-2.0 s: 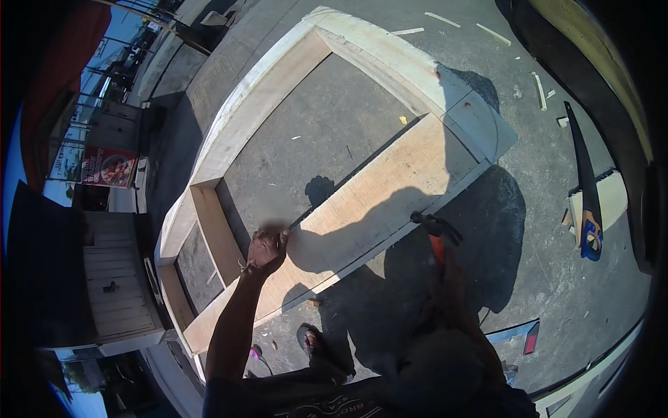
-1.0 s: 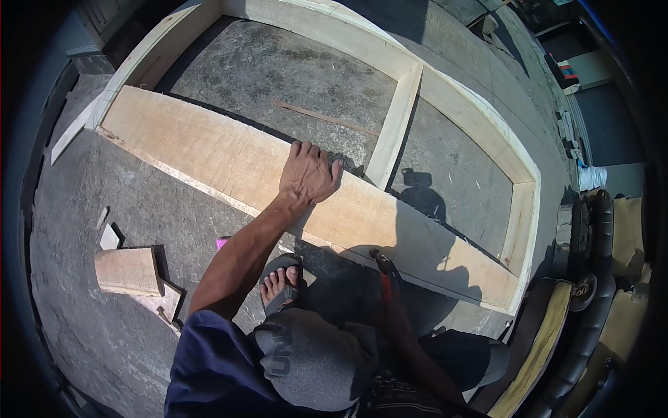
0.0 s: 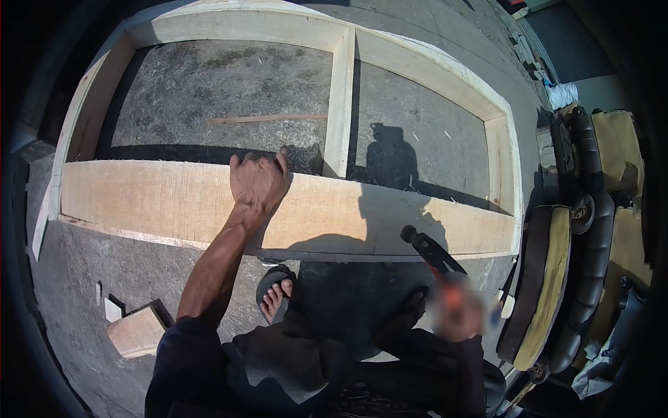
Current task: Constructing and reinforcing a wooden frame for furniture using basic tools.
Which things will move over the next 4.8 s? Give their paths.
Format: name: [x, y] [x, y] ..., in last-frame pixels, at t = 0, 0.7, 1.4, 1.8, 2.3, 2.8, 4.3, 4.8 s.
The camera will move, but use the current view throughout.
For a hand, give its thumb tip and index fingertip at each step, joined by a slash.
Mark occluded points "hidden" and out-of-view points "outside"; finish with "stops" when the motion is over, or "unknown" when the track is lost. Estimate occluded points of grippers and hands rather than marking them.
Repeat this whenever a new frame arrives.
claw hammer with orange handle: [447, 287] [389, 283] [384, 281] [403, 262] [430, 262] [374, 239] [370, 237] [385, 203]
long curved plywood board: [297, 212] [300, 186] [297, 170] [316, 151] [341, 98] stops
left hand: [286, 147]/[270, 170] [279, 110]/[259, 134] [292, 98]/[268, 117] [331, 136]/[336, 124] [333, 222]/[331, 222] [333, 220]/[342, 209] [343, 149]/[335, 132] [341, 149]/[332, 134]
right hand: [436, 290]/[446, 288] [391, 292]/[394, 285] [389, 288]/[387, 284] [407, 270]/[407, 255] [440, 271]/[437, 264] [384, 239]/[376, 234] [390, 223]/[388, 220] [390, 213]/[386, 210]

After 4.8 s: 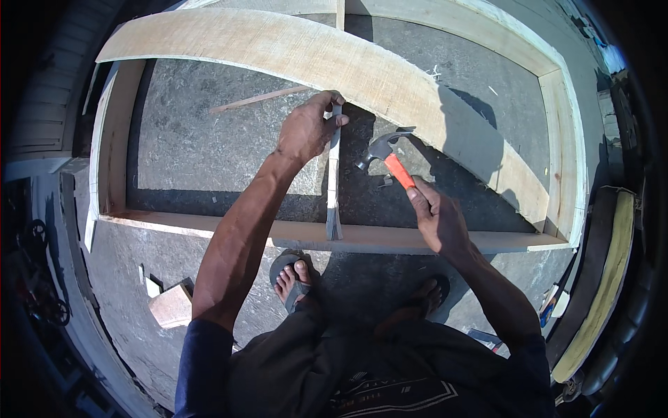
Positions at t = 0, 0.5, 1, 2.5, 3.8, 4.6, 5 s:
claw hammer with orange handle: [405, 181] [402, 227] [373, 251] [372, 256] [388, 222] [372, 254] [382, 229]
left hand: [346, 122]/[337, 105] [340, 142]/[337, 119] [323, 187]/[321, 184] [391, 227]/[372, 222] [373, 186]/[380, 180] [383, 220]/[395, 218] [381, 194]/[381, 187]
right hand: [408, 194]/[409, 189] [400, 233]/[399, 240] [373, 252]/[357, 263] [354, 264]/[353, 266] [374, 228]/[386, 252] [366, 256]/[355, 275] [378, 231]/[387, 258]

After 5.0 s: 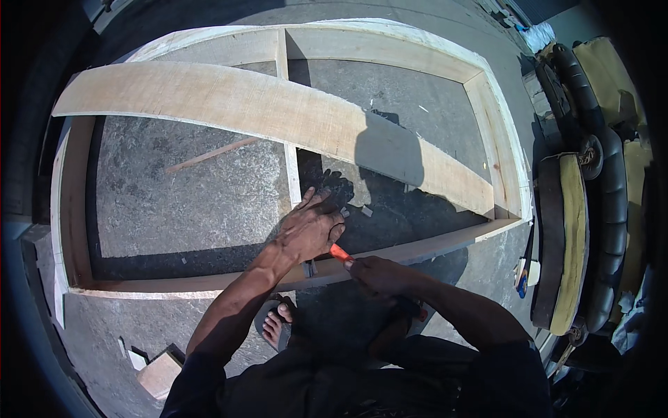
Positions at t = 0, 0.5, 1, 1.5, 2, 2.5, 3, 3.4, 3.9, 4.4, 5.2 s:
claw hammer with orange handle: [347, 257] [352, 255] [360, 246] [356, 236] [354, 244] [448, 273] [438, 313] stops
small metal nail: hidden hidden hidden hidden hidden hidden hidden hidden hidden [412, 250] [297, 234]
left hand: [340, 225]/[338, 219] [320, 231]/[321, 218] [312, 210]/[277, 178] [308, 219]/[285, 182] [308, 216]/[283, 183] [289, 206]/[283, 194] [256, 191]/[244, 191] [247, 196]/[219, 194] [249, 197]/[230, 192] [412, 265]/[415, 247] [298, 245]/[298, 234]
right hand: [347, 258]/[361, 280] [352, 254]/[367, 262] [366, 261]/[364, 244] [367, 245]/[364, 227] [366, 246]/[361, 228] [430, 282]/[432, 271] [425, 312]/[419, 313] [455, 368]/[454, 369] [461, 365]/[460, 369] [423, 250]/[422, 246] [424, 268]/[420, 263]

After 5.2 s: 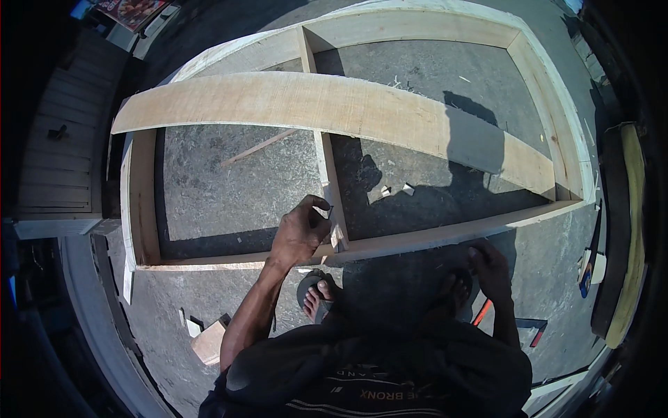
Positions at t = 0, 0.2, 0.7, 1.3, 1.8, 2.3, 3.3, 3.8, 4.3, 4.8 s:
claw hammer with orange handle: [482, 311] [482, 311] [507, 278] [432, 283] [383, 203] [377, 186] [380, 197] [379, 195] [379, 195] [381, 174]
small metal nail: [330, 211] [340, 212] [339, 219] [339, 224] [340, 223] [340, 222] [340, 224] stops
left hand: [330, 221]/[332, 212] [333, 214]/[336, 210] [343, 213]/[342, 220] [340, 220]/[338, 221] [344, 219]/[338, 222] [345, 219]/[340, 223] [343, 222]/[338, 224] [344, 224]/[338, 227] [339, 223]/[335, 225] [338, 226]/[334, 228]
right hand: [468, 253]/[465, 247] [486, 279]/[489, 276] [501, 277]/[508, 275] [437, 293]/[433, 272] [389, 207]/[385, 196] [383, 192]/[374, 181] [385, 201]/[379, 188] [385, 194]/[380, 181] [385, 197]/[382, 183] [381, 190]/[376, 176]

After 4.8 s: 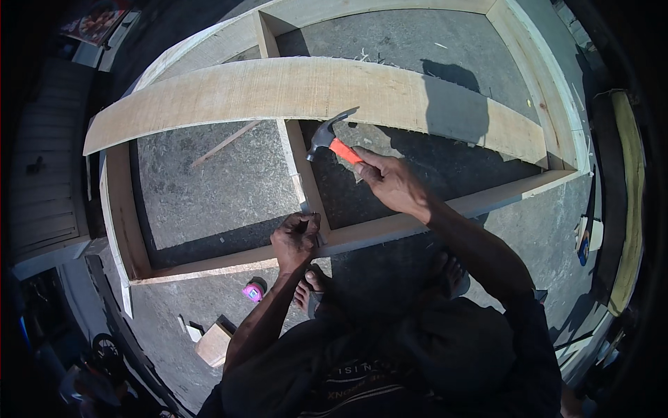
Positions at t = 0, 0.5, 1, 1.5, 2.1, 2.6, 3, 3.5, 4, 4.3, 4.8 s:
claw hammer with orange handle: [353, 158] [350, 170] [350, 191] [352, 189] [360, 159] [352, 180] [359, 173] [355, 172] [369, 181] [380, 195] [365, 233]
left hand: [315, 217]/[313, 219] [315, 217]/[313, 220] [319, 215]/[315, 218] [318, 218]/[314, 220] [319, 220]/[313, 224] [316, 221]/[307, 224] [318, 221]/[311, 225] [318, 224]/[310, 230] [311, 225]/[300, 219] [303, 233]/[301, 221] [289, 223]/[292, 215]
right hand: [356, 175]/[349, 160] [357, 171]/[352, 152] [357, 184]/[350, 168] [360, 184]/[352, 169] [362, 173]/[359, 160] [356, 182]/[352, 169] [358, 180]/[353, 170] [358, 181]/[353, 173] [371, 188]/[368, 176] [384, 204]/[382, 185] [365, 233]/[362, 245]

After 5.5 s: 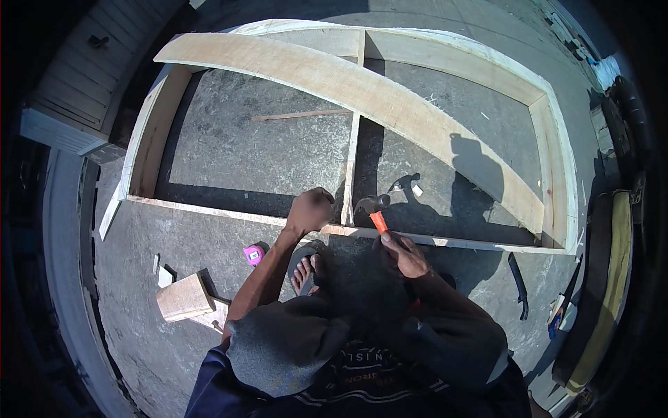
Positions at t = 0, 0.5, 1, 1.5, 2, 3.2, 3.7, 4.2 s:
claw hammer with orange handle: [383, 230] [386, 225] [397, 228] [395, 223] stops
left hand: [325, 200]/[329, 198] [325, 196]/[328, 194] [330, 195]/[332, 193] [331, 209]/[337, 195] [333, 214]/[340, 207] [342, 219]/[339, 209] [340, 220]/[338, 218] [336, 222]/[338, 216]
right hand: [383, 232]/[378, 244] [387, 224]/[376, 239] [400, 222]/[388, 238] [395, 227]/[391, 226] [392, 227]/[386, 233] [393, 229]/[397, 219] [394, 230]/[398, 210] [395, 231]/[399, 212]

